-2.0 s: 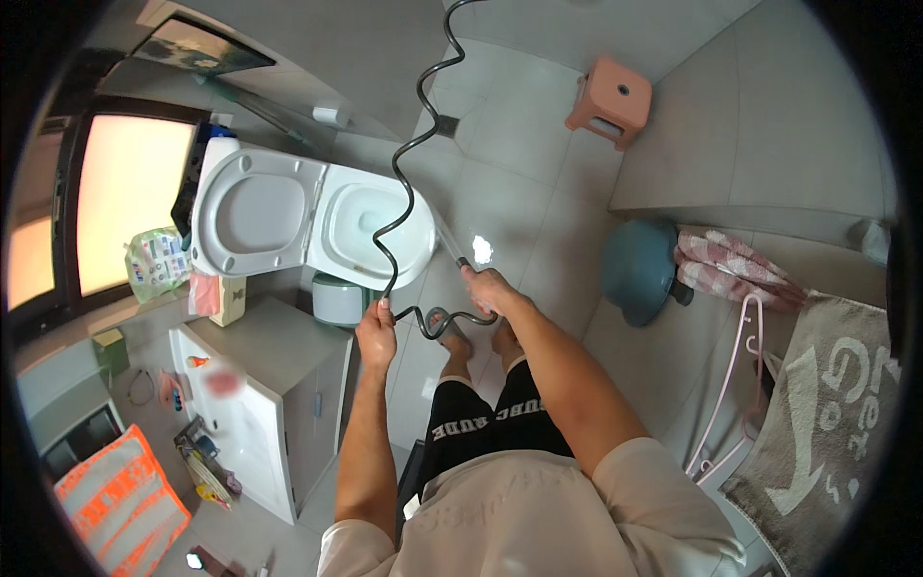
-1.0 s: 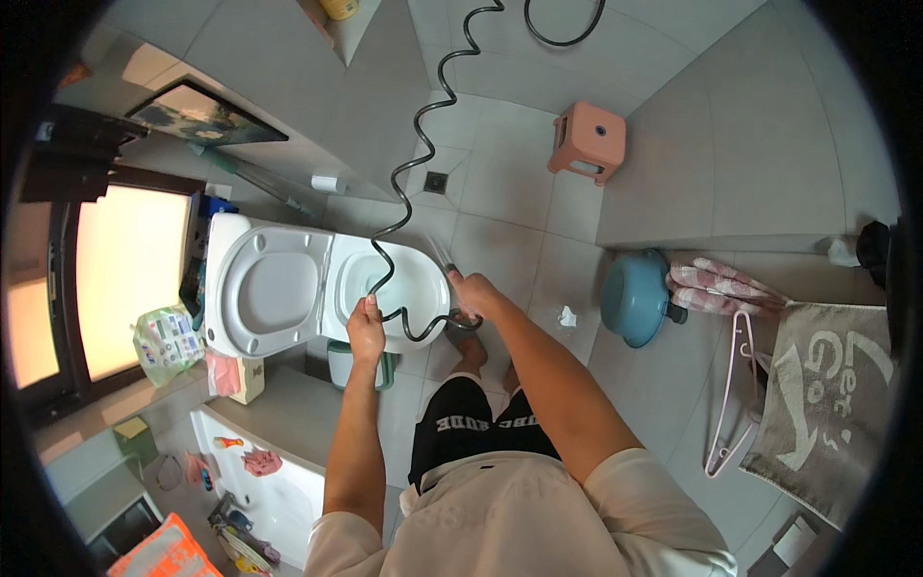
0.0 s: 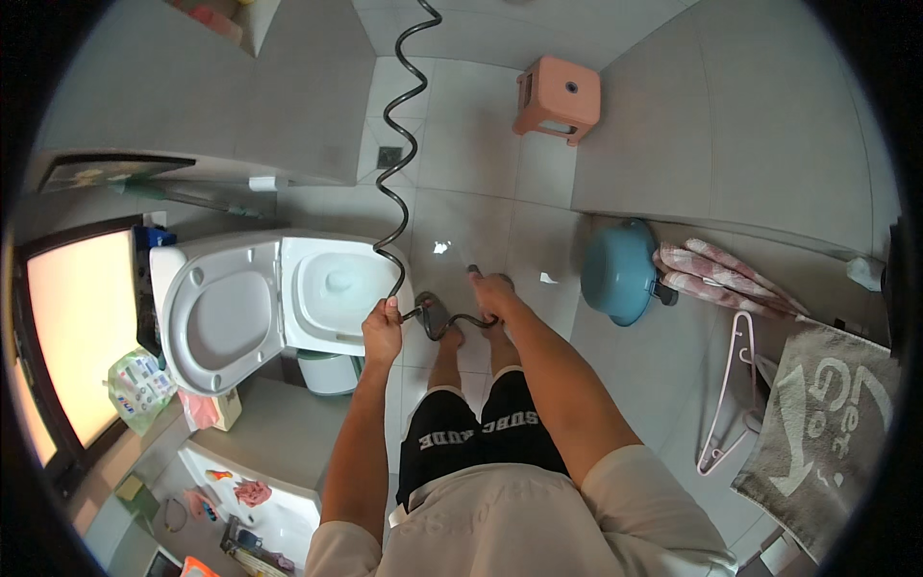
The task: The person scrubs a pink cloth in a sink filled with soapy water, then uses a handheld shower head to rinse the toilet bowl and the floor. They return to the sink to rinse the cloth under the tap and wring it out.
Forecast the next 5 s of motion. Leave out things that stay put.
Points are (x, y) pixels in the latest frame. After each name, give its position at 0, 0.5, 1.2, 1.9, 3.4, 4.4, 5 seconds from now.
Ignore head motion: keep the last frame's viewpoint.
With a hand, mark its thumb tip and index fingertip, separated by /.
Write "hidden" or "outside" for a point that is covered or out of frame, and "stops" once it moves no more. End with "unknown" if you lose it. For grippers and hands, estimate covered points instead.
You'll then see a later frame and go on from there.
black handheld sprayer with coiled hose: (476, 274) (541, 276) (589, 218) (569, 242) (336, 301) (433, 281) (507, 275)
left hand: (394, 295)/(397, 317) (462, 282)/(456, 302) (503, 236)/(495, 265) (495, 267)/(487, 293) (296, 380)/(316, 397) (355, 333)/(367, 355) (407, 312)/(416, 334)
right hand: (468, 276)/(483, 294) (528, 278)/(537, 298) (576, 215)/(570, 241) (572, 236)/(566, 265) (333, 302)/(358, 323) (431, 278)/(452, 306) (492, 281)/(507, 300)

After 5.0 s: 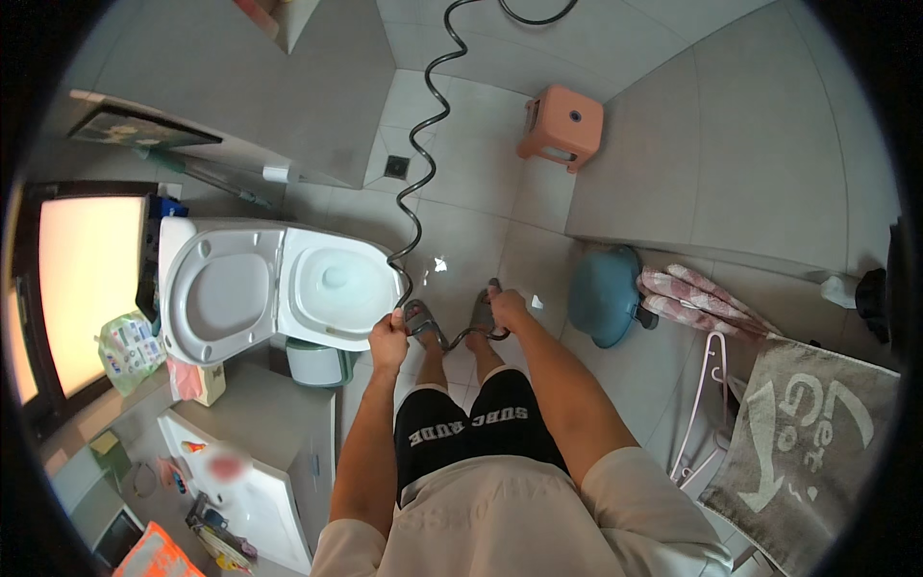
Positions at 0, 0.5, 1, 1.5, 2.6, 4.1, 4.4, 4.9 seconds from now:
black handheld sprayer with coiled hose: (495, 287) (503, 261) (517, 219) (463, 184) (517, 383) (400, 394) (392, 369) (383, 342)
left hand: (396, 308)/(402, 331) (410, 298)/(419, 319) (419, 274)/(430, 294) (388, 276)/(406, 295) (420, 387)/(419, 401) (320, 426)/(320, 429) (315, 417)/(316, 421) (317, 389)/(318, 398)
right hand: (480, 291)/(493, 311) (499, 263)/(503, 286) (513, 220)/(517, 239) (461, 191)/(477, 202) (513, 381)/(503, 392) (397, 389)/(401, 411) (387, 363)/(393, 387) (381, 338)/(384, 359)

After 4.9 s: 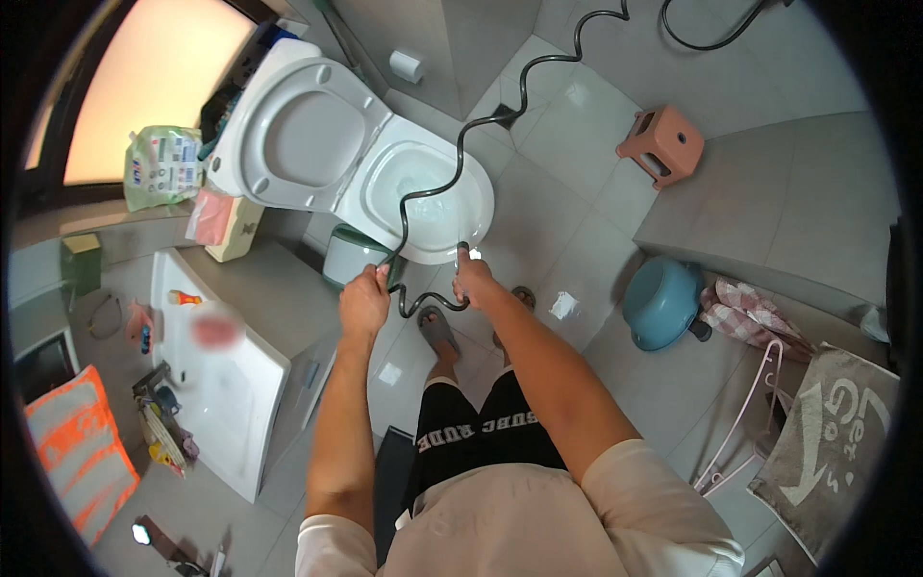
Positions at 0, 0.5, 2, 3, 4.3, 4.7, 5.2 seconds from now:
black handheld sprayer with coiled hose: (463, 252) (453, 230) (619, 211) hidden hidden hidden hidden
left hand: (383, 266)/(375, 280) (393, 204)/(381, 219) (516, 196)/(499, 219) outside outside outside outside
right hand: (463, 248)/(457, 271) (456, 224)/(444, 242) (615, 204)/(600, 226) unknown

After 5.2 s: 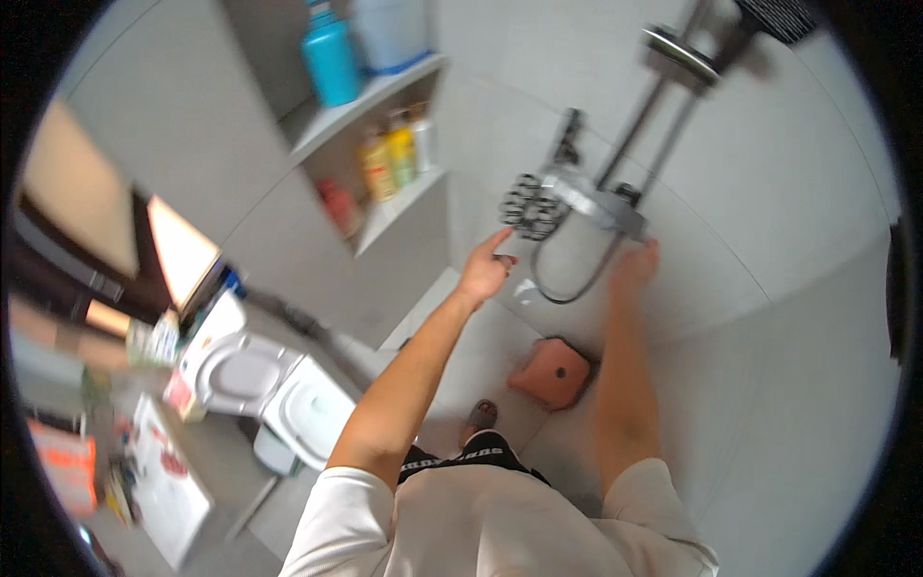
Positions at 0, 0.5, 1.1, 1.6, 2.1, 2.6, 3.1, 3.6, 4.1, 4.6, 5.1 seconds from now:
pink cloth: (173, 463) (173, 463) (173, 463) (173, 463) (173, 463) (172, 462) (182, 488) (180, 477) (159, 507) (160, 495) (175, 493)
left hand: (505, 264)/(507, 233) (263, 433)/(255, 414) (204, 516)/(196, 506) (187, 518)/(183, 511) (163, 485)/(168, 481) (175, 474)/(180, 473) (183, 505)/(181, 503) (187, 504)/(181, 497) (163, 503)/(164, 495) (160, 484)/(162, 477) (172, 486)/(175, 482)
right hand: (645, 237)/(633, 238) (316, 360)/(321, 361) (203, 492)/(206, 492) (176, 500)/(176, 497) (125, 477)/(120, 471) (178, 464)/(170, 454) (183, 472)/(186, 467) (184, 472)/(180, 461) (167, 509)/(162, 501) (161, 483)/(160, 475) (171, 473)/(173, 479)

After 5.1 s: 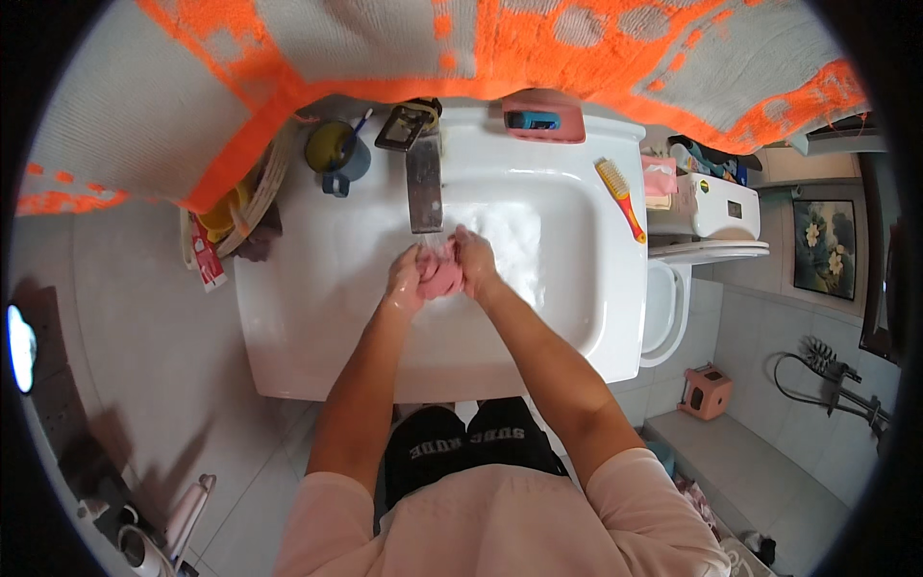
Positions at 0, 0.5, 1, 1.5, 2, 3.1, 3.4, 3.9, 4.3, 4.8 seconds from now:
pink cloth: (440, 273) (417, 279) (349, 256) (402, 282) (407, 292) (408, 247) (418, 257) (420, 252) (429, 259) (427, 279)
left hand: (407, 243)/(420, 240) (372, 291)/(351, 274) (334, 269)/(321, 249) (386, 293)/(386, 272) (356, 306)/(343, 286) (390, 242)/(400, 229) (414, 242)/(431, 233) (400, 240)/(430, 227) (415, 238)/(433, 231) (357, 254)/(380, 241)
right hand: (452, 228)/(442, 239) (469, 262)/(475, 254) (363, 249)/(346, 227) (425, 280)/(427, 251) (477, 284)/(493, 267) (399, 256)/(410, 223) (430, 234)/(440, 212) (414, 244)/(429, 208) (440, 234)/(435, 243) (480, 245)/(479, 236)

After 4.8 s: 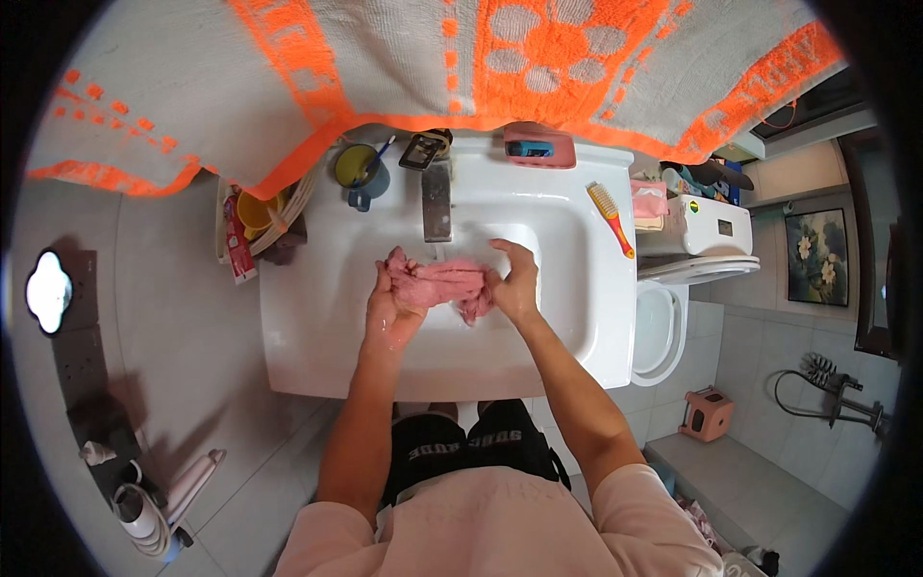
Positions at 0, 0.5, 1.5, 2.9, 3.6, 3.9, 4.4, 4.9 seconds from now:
pink cloth: (440, 284) (477, 281) (401, 305) (456, 264) (443, 262) (449, 262) (443, 265) (449, 260)
metal faucet handle: (424, 149) (424, 149) (424, 149) (438, 143) (456, 144) stops
left hand: (379, 260)/(401, 249) (404, 296)/(423, 309) (410, 279)/(423, 284) (441, 229)/(459, 228) (414, 234)/(443, 228) (421, 246)/(450, 238) (424, 243)/(443, 232) (431, 231)/(447, 230)
right hand: (488, 259)/(488, 251) (498, 278)/(510, 261) (382, 340)/(384, 321) (433, 165)/(438, 154) (441, 254)/(440, 240) (440, 259)/(446, 241) (428, 264)/(439, 231) (458, 236)/(466, 227)

